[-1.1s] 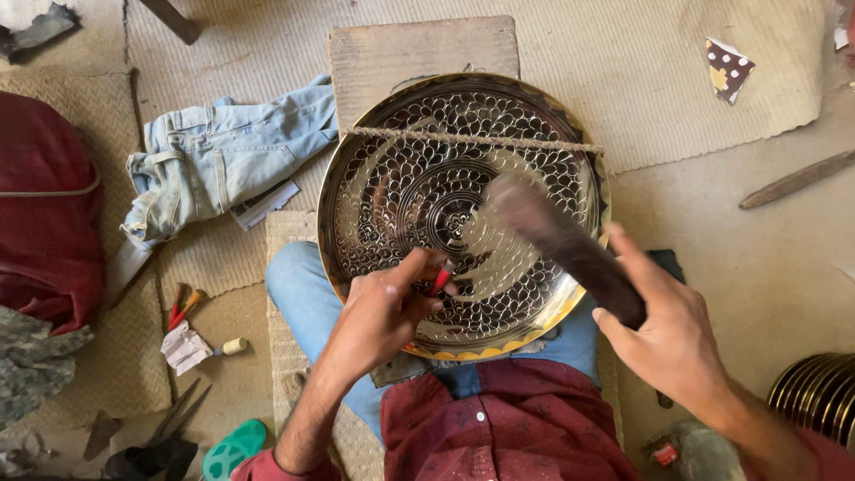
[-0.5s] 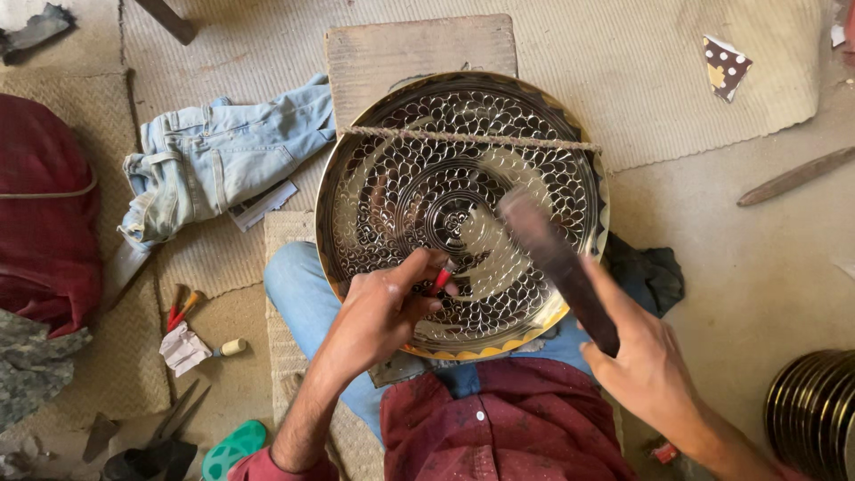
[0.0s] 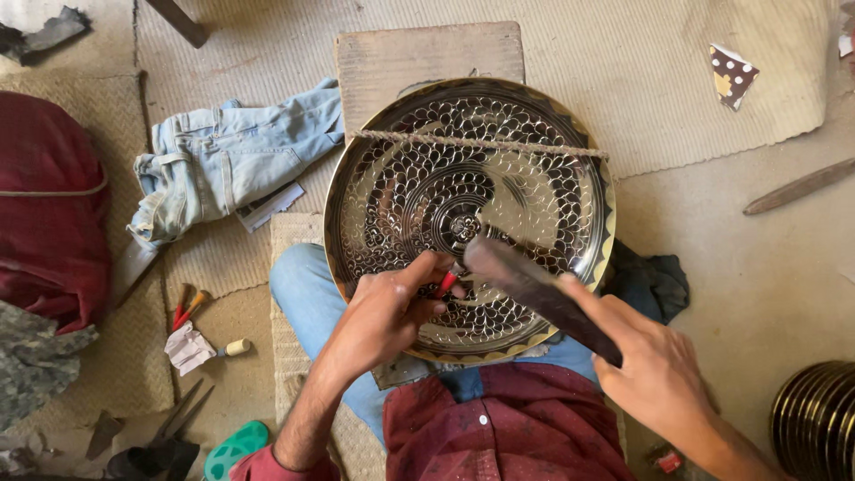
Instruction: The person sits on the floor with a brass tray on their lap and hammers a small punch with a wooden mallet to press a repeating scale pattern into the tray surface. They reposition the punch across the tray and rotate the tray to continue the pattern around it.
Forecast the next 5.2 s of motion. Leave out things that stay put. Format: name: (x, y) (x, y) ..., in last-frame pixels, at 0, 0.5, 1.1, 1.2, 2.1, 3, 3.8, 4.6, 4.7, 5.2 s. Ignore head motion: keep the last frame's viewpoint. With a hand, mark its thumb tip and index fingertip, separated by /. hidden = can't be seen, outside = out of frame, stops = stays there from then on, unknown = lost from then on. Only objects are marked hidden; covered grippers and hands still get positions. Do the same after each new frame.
dark wooden mallet: (542, 297) (576, 264) (655, 313) (653, 284) (620, 236) (637, 211) (678, 198) (606, 235) (626, 225) (583, 238)
small red-handled punch: (448, 282) (446, 275) (476, 238) (495, 233) (510, 252) (515, 253) (513, 244) (513, 257) stops
left hand: (439, 303)/(448, 273) (437, 298)/(447, 257) (481, 256)/(480, 213) (496, 259)/(493, 214) (508, 275)/(521, 229) (509, 275)/(528, 229) (508, 264)/(524, 218) (505, 275)/(527, 240) stops
right hand: (594, 353)/(568, 270) (597, 335)/(614, 244) (583, 323)/(636, 291) (580, 324)/(610, 307) (627, 299)/(653, 228) (627, 283)/(649, 216) (626, 281)/(670, 199) (618, 293)/(650, 219) (621, 285)/(644, 223) (634, 272)/(625, 222)

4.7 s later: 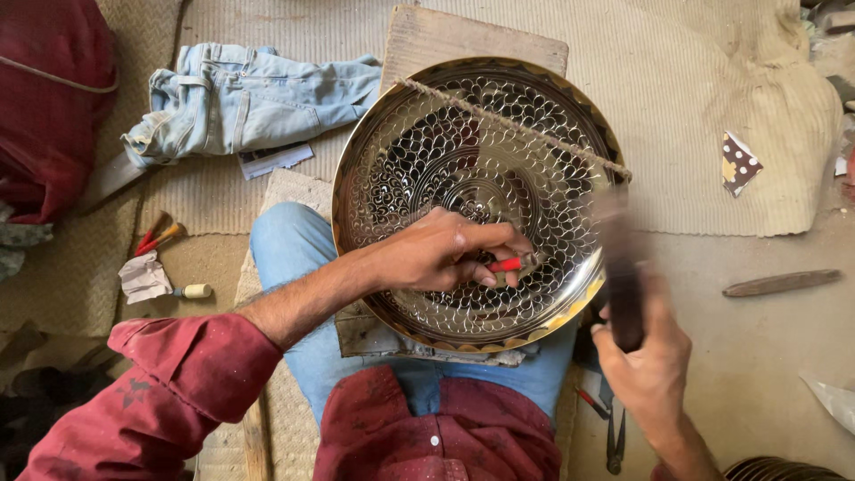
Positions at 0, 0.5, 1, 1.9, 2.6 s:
dark wooden mallet: (620, 267) (576, 270) (645, 257) (547, 278) (597, 292)
small red-handled punch: (508, 265) (508, 264) (510, 263) (482, 267) (486, 267)
left hand: (497, 285)/(526, 250) (495, 285)/(525, 252) (502, 285)/(534, 249) (474, 283)/(507, 244) (477, 284)/(505, 256)
right hand: (601, 325)/(638, 268) (617, 316)/(622, 262) (599, 319)/(644, 256) (607, 328)/(599, 275) (590, 349)/(631, 287)

